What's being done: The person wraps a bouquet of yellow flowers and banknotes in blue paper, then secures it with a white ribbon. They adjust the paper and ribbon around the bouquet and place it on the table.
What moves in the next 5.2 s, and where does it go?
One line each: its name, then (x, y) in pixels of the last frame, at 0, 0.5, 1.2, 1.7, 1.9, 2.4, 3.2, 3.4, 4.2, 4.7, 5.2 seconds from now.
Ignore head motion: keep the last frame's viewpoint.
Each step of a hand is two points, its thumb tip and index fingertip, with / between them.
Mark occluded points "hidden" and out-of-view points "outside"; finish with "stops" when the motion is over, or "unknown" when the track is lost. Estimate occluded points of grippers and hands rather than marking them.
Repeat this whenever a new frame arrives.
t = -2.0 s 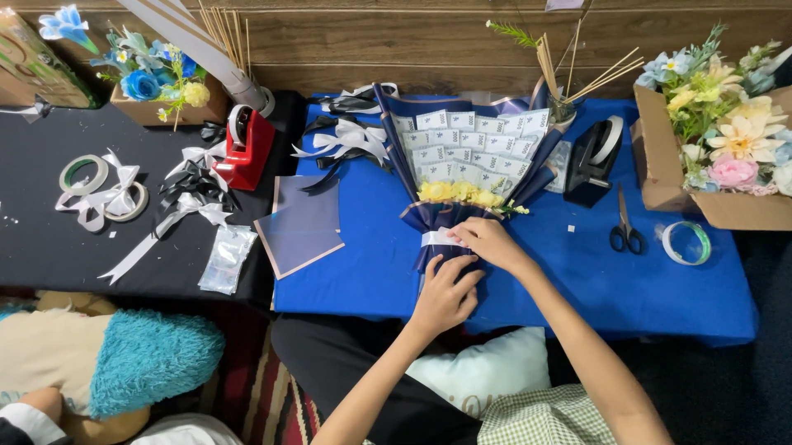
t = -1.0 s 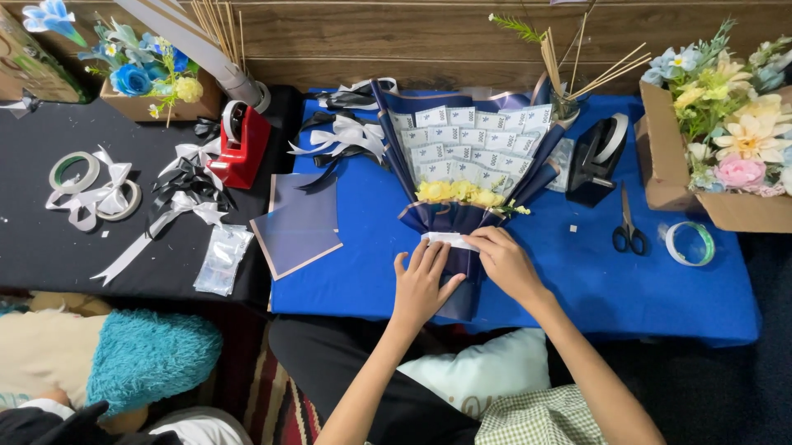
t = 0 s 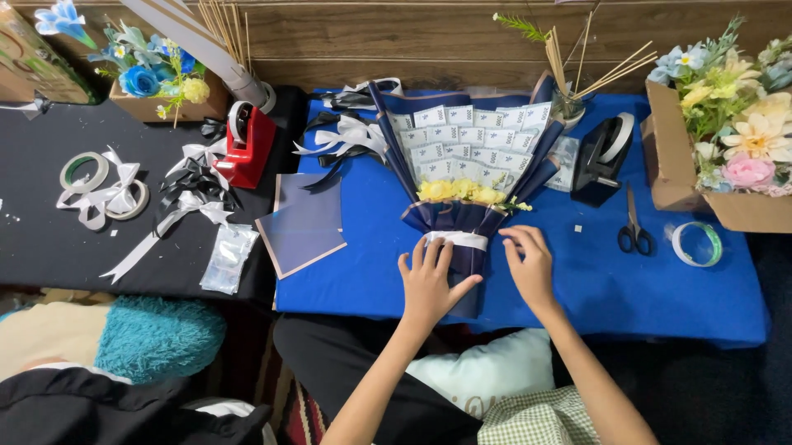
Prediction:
left hand: (482, 280)/(450, 246) (480, 292)/(450, 244) (468, 293)/(441, 245) stops
right hand: (508, 239)/(501, 232) (486, 249)/(486, 242) (478, 242)/(478, 239) (481, 239)/(481, 239) (481, 239)/(482, 238) (491, 254)/(480, 249) (493, 257)/(473, 245) (494, 257)/(471, 245) (495, 256)/(471, 244) (492, 261)/(463, 243) (631, 218)/(629, 200)

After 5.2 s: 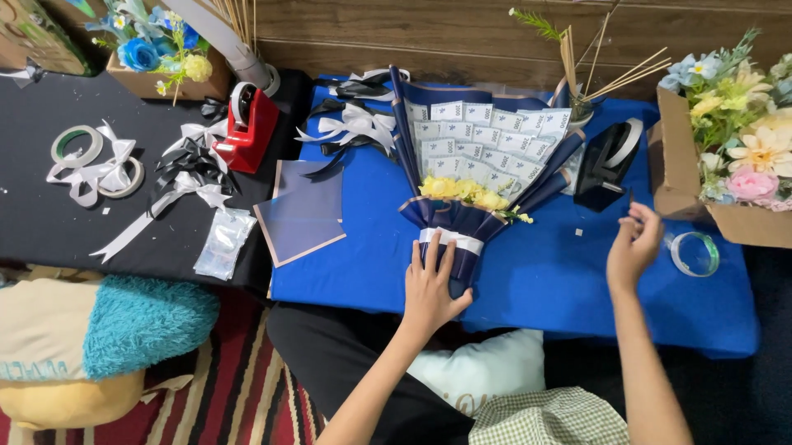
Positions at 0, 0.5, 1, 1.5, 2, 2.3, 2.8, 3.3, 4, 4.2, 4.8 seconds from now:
right hand: (634, 223)/(633, 206) (612, 179)/(609, 179) (608, 182)/(610, 186) (599, 190)/(598, 194) (601, 203)/(604, 209) (575, 216)/(575, 217) (455, 236)/(435, 216) (440, 239)/(416, 213) (435, 237)/(407, 210) (433, 237)/(402, 207) (433, 235)/(402, 202)

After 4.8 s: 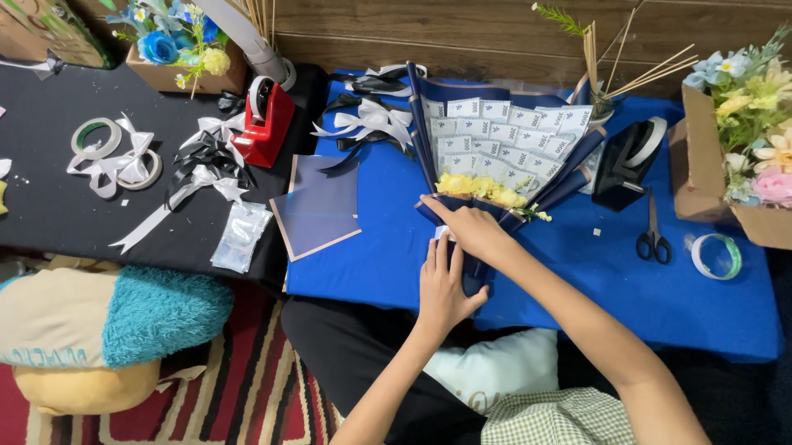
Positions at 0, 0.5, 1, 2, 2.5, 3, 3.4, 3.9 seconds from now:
left hand: (486, 289)/(460, 240) (489, 289)/(461, 244) (482, 266)/(460, 236) (462, 264)/(437, 235) (467, 255)/(433, 223) (467, 255)/(430, 226) (460, 241)/(435, 224) (473, 252)/(449, 228)
right hand: (452, 231)/(422, 197) (477, 225)/(454, 197) (511, 240)/(498, 220) (494, 264)/(503, 248) (500, 251)/(509, 231) (501, 246)/(507, 230) (509, 243)/(509, 231) (508, 257)/(512, 238)

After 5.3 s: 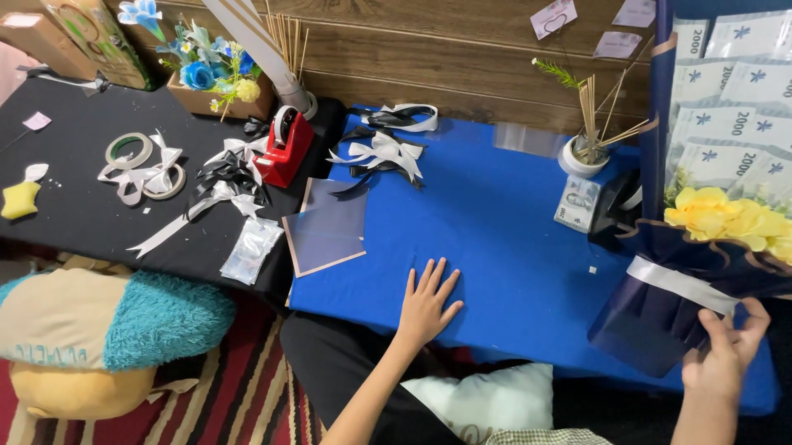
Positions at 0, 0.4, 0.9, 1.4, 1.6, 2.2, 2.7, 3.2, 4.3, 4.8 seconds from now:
banknote and yellow flower bouquet in blue paper: (728, 216) (662, 202) (595, 211) (468, 232) (454, 235) (460, 220) (465, 206) stops
glass jar of wooden sticks and cards: (585, 152) (585, 152) (585, 152) (585, 152) (585, 152) (585, 152) (585, 152) (585, 152) (596, 140) (600, 140)
left hand: (463, 302)/(458, 270) (460, 303)/(450, 269) (438, 280)/(431, 251) (414, 275)/(408, 248) (414, 276)/(406, 257) (415, 276)/(408, 253) (422, 281)/(409, 251) (417, 253)/(414, 235) (426, 249)/(422, 232) (425, 249)/(422, 229)
right hand: (703, 313)/(742, 302) (646, 291)/(676, 274) (592, 292)/(615, 274) (486, 298)/(502, 280) (473, 297)/(488, 282) (471, 277)/(488, 269) (475, 259)/(494, 251) (507, 247)/(514, 240) (577, 144)/(639, 145) (581, 141)/(642, 143)

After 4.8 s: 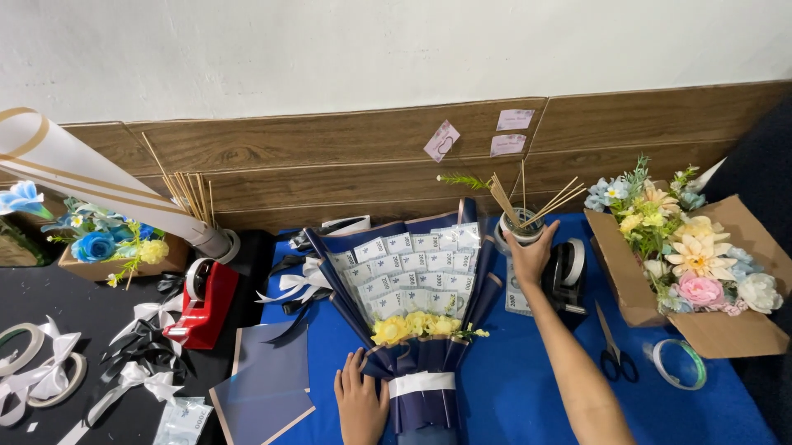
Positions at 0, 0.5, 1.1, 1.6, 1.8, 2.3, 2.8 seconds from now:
glass jar of wooden sticks and cards: (522, 227) (519, 230) (528, 229) (530, 228) (534, 225) (542, 224) (557, 196)
left hand: (383, 379)/(375, 357) (383, 377)/(373, 356) (384, 378)/(376, 360) (433, 338)/(434, 318) (503, 282)/(501, 277) (503, 234)/(508, 216) (509, 251)/(511, 241)
right hand: (506, 230)/(561, 221) (499, 236)/(551, 225) (510, 226)/(547, 217) (512, 224)/(552, 216) (512, 230)/(548, 219) (518, 233)/(551, 223) (534, 210)/(568, 198)

